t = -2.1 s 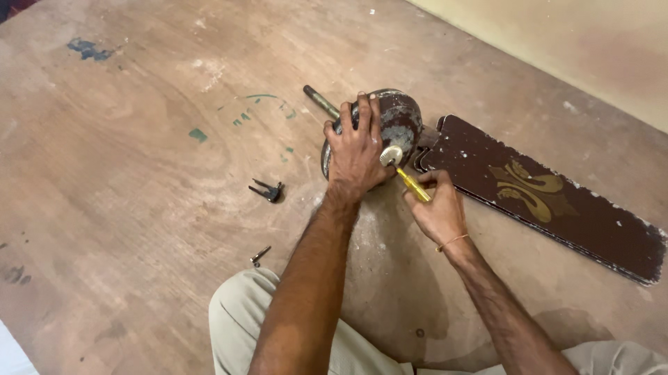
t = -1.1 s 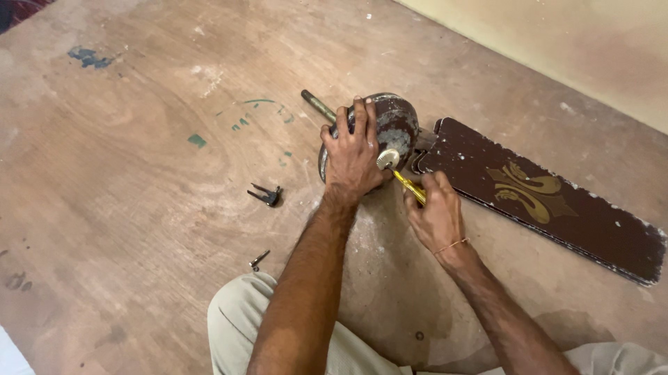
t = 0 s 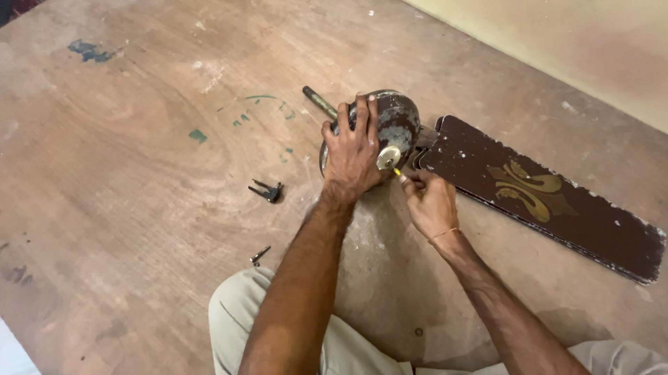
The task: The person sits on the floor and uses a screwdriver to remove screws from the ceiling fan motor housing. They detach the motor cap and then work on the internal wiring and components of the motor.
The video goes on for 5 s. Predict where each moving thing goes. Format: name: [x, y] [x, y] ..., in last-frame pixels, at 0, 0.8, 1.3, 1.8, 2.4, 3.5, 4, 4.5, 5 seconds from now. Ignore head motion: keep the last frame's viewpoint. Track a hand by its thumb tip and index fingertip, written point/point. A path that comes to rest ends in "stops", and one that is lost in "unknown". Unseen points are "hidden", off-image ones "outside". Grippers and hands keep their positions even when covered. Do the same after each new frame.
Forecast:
ceiling fan motor with rod: [376, 135] [373, 142] [379, 144] [401, 183] [404, 214] [405, 206] [398, 204] [403, 210] [402, 204]
yellow screwdriver: [401, 175] [401, 185] [429, 88] [468, 148] [472, 217] [474, 177] [460, 221] [452, 213] [435, 203]
left hand: [392, 169]/[364, 101] [391, 168]/[365, 102] [393, 168]/[375, 105] [411, 220]/[414, 169] [405, 273]/[425, 251] [436, 197]/[409, 173] [423, 180]/[412, 169] [420, 185]/[417, 172] [393, 209]/[390, 203]
right hand: [405, 179]/[407, 174] [412, 181]/[402, 184] [400, 87]/[409, 105] [430, 149]/[437, 166] [449, 220]/[454, 218] [450, 187]/[468, 183] [433, 223]/[432, 228] [425, 224]/[441, 220] [417, 220]/[432, 204]

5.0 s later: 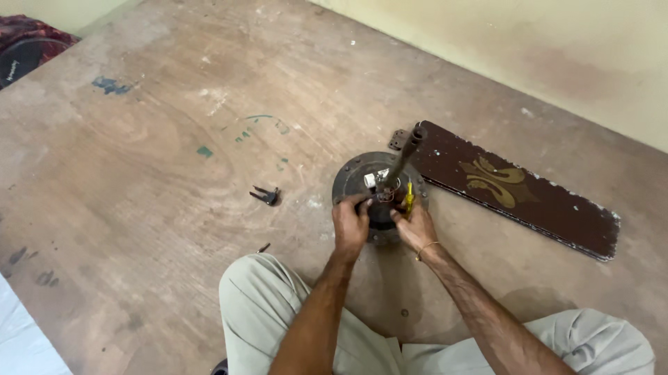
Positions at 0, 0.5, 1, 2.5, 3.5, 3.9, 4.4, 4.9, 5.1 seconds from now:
yellow screwdriver: [409, 196] [413, 191] [402, 213] [385, 203] [403, 207] [397, 200] [405, 208] stops
right hand: [394, 212]/[408, 197] [395, 208]/[402, 193] [399, 223]/[403, 231] [387, 214]/[381, 212] [412, 213]/[407, 207] [406, 210]/[404, 202] [408, 213]/[408, 202] [406, 206]/[404, 218] [403, 214]/[410, 206]

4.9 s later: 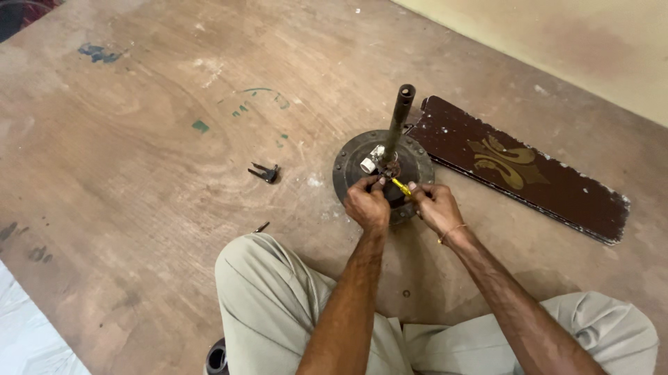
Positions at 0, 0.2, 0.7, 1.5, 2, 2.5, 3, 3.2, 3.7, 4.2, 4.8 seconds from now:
yellow screwdriver: [402, 187] [407, 189] [404, 187] [406, 192] [399, 186] [433, 189] [452, 188] [443, 195] [426, 212] [439, 201] [435, 217]
left hand: [381, 178]/[375, 177] [382, 178]/[376, 177] [381, 179]/[375, 178] [381, 179]/[376, 176] [383, 180]/[377, 178] [384, 186]/[378, 180] [383, 195]/[380, 178] [406, 176]/[386, 153] [405, 146]/[394, 139] [419, 196]/[408, 175] [422, 219]/[420, 197]
right hand: [410, 187]/[408, 199] [407, 196]/[415, 187] [414, 186]/[414, 202] [405, 197]/[414, 188] [409, 191]/[404, 199] [442, 186]/[434, 213] [428, 198]/[435, 201] [419, 208]/[433, 210] [399, 219]/[404, 223] [444, 212]/[433, 217] [449, 220]/[449, 219]

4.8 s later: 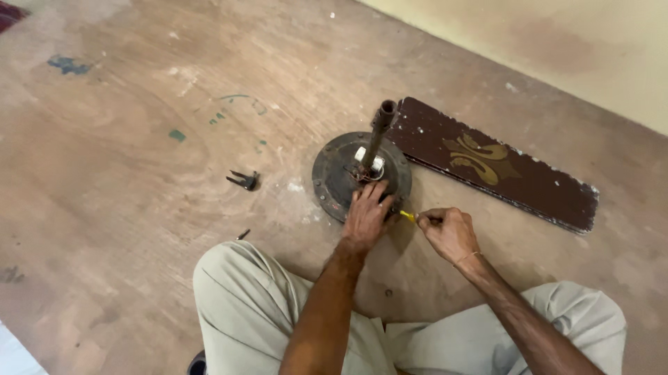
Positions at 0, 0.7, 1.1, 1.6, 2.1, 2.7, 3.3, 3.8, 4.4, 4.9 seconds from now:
yellow screwdriver: [408, 216] [404, 202] [402, 197] [399, 199] [402, 188] [412, 185] [416, 188] [415, 184] [413, 182] [412, 179]
left hand: [396, 218]/[394, 196] [389, 214]/[393, 196] [386, 219]/[394, 196] [387, 217]/[394, 201] [402, 205]/[397, 190] [396, 208]/[395, 195] [361, 238]/[393, 191] [368, 236]/[393, 188] stops
right hand: [422, 218]/[422, 216] [407, 206]/[415, 199] [403, 204]/[412, 196] [404, 203]/[401, 197] [401, 196]/[405, 179] [412, 189]/[407, 173] [420, 187]/[422, 175] [429, 185]/[420, 171] [425, 185]/[417, 171] [420, 180]/[410, 159]

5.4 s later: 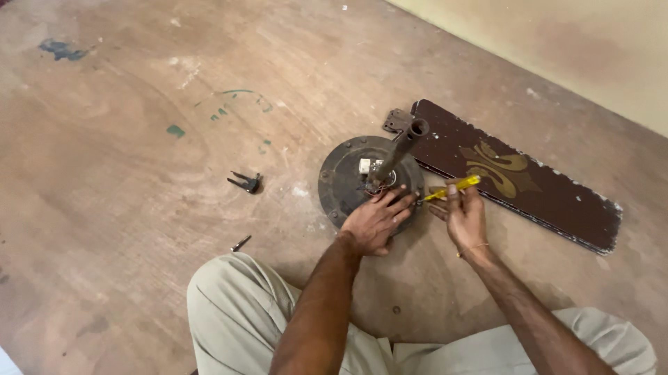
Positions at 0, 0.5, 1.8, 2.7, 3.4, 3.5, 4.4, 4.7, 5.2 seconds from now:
yellow screwdriver: [449, 190] [456, 180] [433, 170] [429, 176] [431, 174] [431, 175] [437, 166] [426, 184] [428, 181]
right hand: [452, 185]/[448, 182] [461, 176]/[460, 173] [425, 175]/[428, 153] [436, 171]/[433, 158] [444, 171]/[440, 154] [446, 173]/[436, 158] [440, 162]/[432, 155] [424, 189]/[420, 177] [425, 182]/[424, 173]

